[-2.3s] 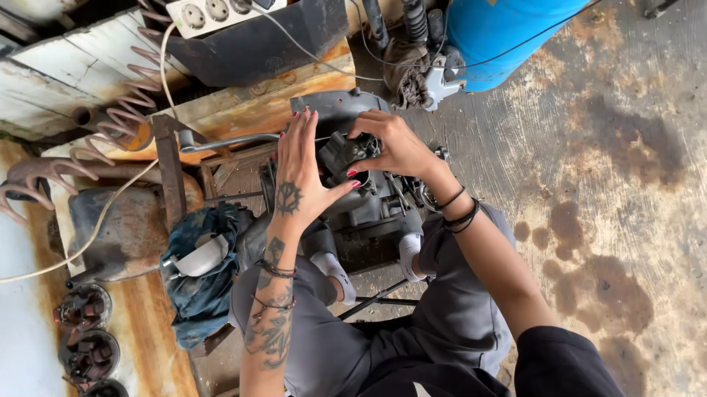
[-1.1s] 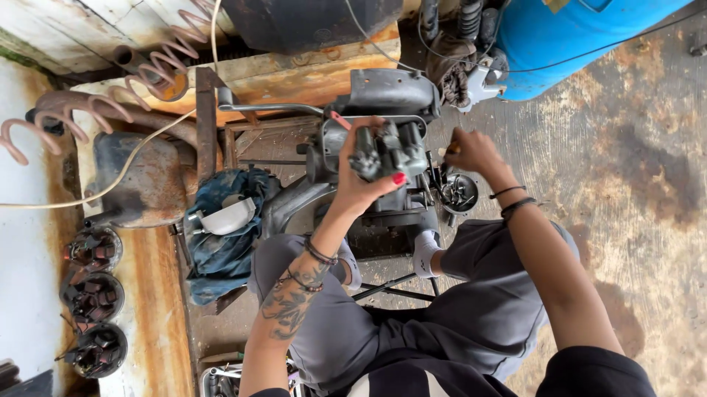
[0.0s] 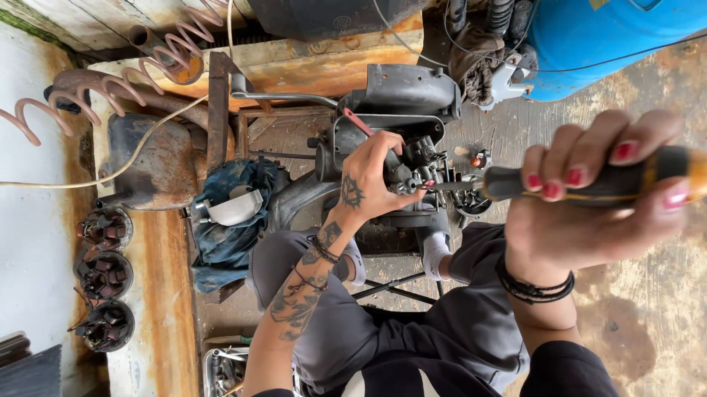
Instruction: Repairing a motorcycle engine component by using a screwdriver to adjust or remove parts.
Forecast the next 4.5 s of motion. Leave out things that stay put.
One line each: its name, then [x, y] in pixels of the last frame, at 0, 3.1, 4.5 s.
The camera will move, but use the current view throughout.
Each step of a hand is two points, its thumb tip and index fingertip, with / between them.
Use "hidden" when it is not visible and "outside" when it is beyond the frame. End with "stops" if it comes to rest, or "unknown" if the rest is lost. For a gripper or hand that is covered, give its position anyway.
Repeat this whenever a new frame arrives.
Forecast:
grey metal carburetor: [411, 168] [396, 176] [408, 183]
black and orange screwdriver: [574, 183] hidden [537, 172]
left hand: [429, 188]/[400, 152] [415, 194]/[390, 155] [429, 204]/[396, 171]

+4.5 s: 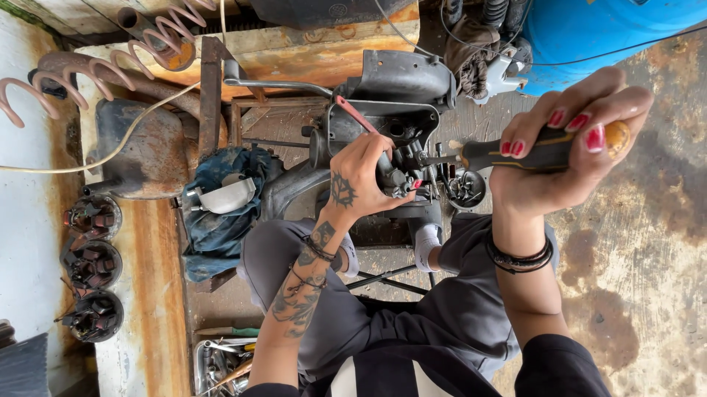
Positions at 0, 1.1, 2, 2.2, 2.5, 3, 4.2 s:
grey metal carburetor: [402, 169] [405, 169] [403, 175] [391, 172] [292, 182] [221, 320] [201, 304]
black and orange screwdriver: [530, 151] [545, 164] [548, 133] [564, 122] [543, 117] [189, 217] [227, 217]
left hand: [422, 189]/[390, 157] [423, 189]/[392, 156] [420, 199]/[396, 159] [407, 192]/[380, 163] [278, 200]/[269, 180] [186, 317]/[208, 283] [165, 304]/[197, 272]
right hand: [592, 129]/[585, 130] [669, 181]/[599, 145] [668, 112]/[628, 92] [656, 87]/[639, 80] [593, 97]/[578, 96] [186, 186]/[188, 174] [224, 181]/[221, 176]

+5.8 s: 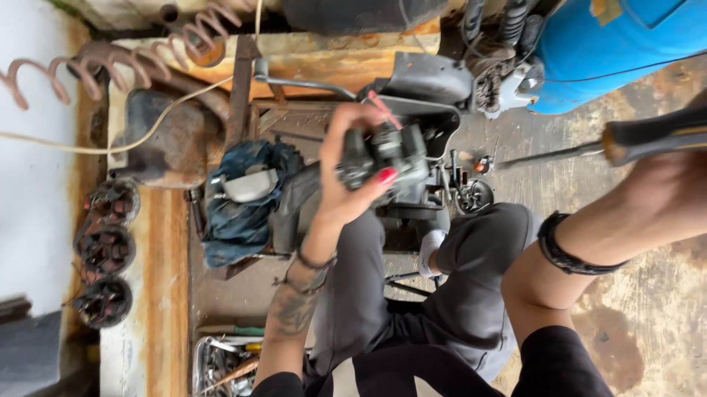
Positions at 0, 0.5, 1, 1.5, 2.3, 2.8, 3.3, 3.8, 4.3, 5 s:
grey metal carburetor: [382, 158] [429, 114] [449, 115] [450, 123] [448, 155] stops
black and orange screwdriver: [646, 138] [602, 88] [619, 101] [613, 108] [604, 116] [594, 109] [588, 112] [589, 118] [588, 120] [582, 116]
left hand: [392, 168]/[380, 124] [446, 127]/[434, 94] [463, 128]/[451, 99] [468, 136]/[453, 109] [461, 168]/[459, 121] [464, 165]/[445, 138] [462, 167]/[437, 146] stops
right hand: outside [706, 35]/[672, 48] outside/[680, 66] outside/[690, 72] outside/[674, 99] [685, 77]/[659, 89] [685, 86]/[643, 91] [676, 97]/[637, 100] [675, 103]/[643, 99] [693, 96]/[656, 97]

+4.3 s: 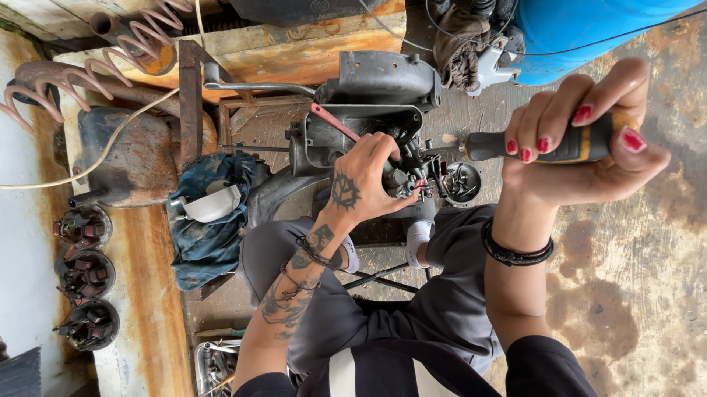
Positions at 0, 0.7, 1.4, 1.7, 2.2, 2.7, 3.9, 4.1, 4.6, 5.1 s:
black and orange screwdriver: [532, 144] [534, 131] [554, 163] [553, 158] [573, 74] [482, 170] [462, 185] [464, 187] [546, 168] [559, 169]
right hand: [625, 128]/[592, 120] [652, 110]/[613, 109] [664, 105]/[656, 137] [655, 106]/[655, 130] [611, 63]/[608, 73] [509, 163]/[498, 178] [501, 185]/[496, 186] [503, 184]/[498, 186] [557, 172]/[535, 166] [547, 170]/[536, 171]

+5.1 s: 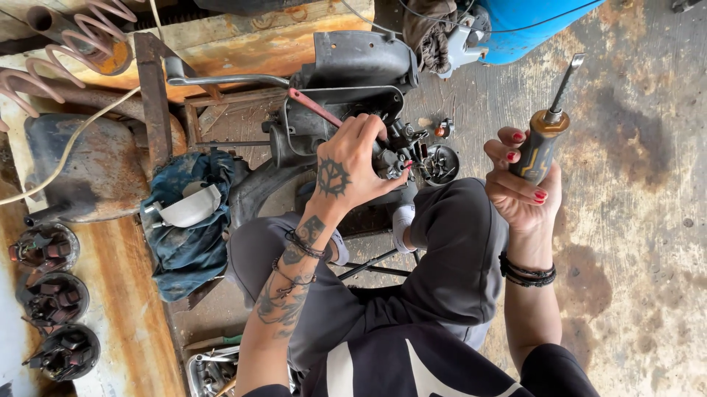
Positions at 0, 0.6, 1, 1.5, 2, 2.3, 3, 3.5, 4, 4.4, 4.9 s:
black and orange screwdriver: [544, 135] [479, 17] [541, 47] [535, 81] [558, 59] [552, 78] [527, 83] [525, 81] [528, 80] [521, 79] [513, 82]
left hand: [408, 165]/[382, 140] [410, 159]/[379, 144] [409, 159]/[381, 140] [411, 162]/[383, 141] [414, 158]/[384, 140] [412, 158]/[382, 140] [407, 158]/[381, 139] [407, 158]/[383, 131] [407, 159]/[388, 117] stops
right hand: [532, 137]/[522, 139] outside outside/[557, 11] [596, 35]/[570, 38] [641, 18]/[592, 18] [628, 35]/[594, 37] [565, 65]/[559, 42] [555, 55]/[605, 3] [566, 48]/[612, 2] [557, 47]/outside [553, 43]/[645, 6]

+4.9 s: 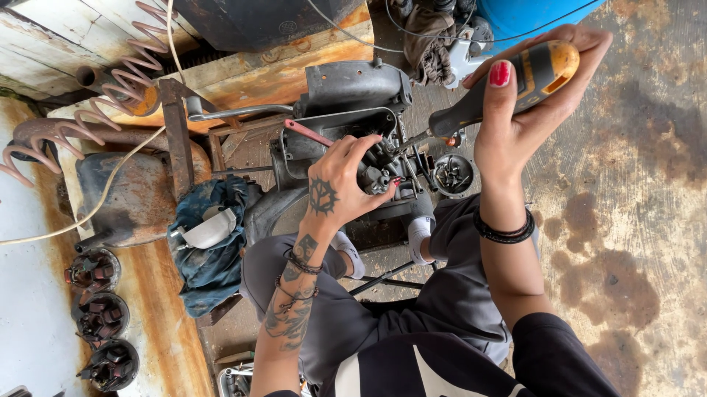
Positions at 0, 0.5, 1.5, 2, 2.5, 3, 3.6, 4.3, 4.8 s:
black and orange screwdriver: [481, 99] [470, 103] [470, 101] [468, 104] [467, 107] [470, 101] [471, 104] [470, 109] [468, 112]
right hand: [509, 63]/[598, 18] [483, 65]/[519, 55] [482, 64]/[524, 45] [479, 73]/[518, 51] [478, 87]/[517, 62] [494, 71]/[527, 50] [487, 87]/[522, 51] [473, 102]/[510, 65] [468, 104]/[510, 66]

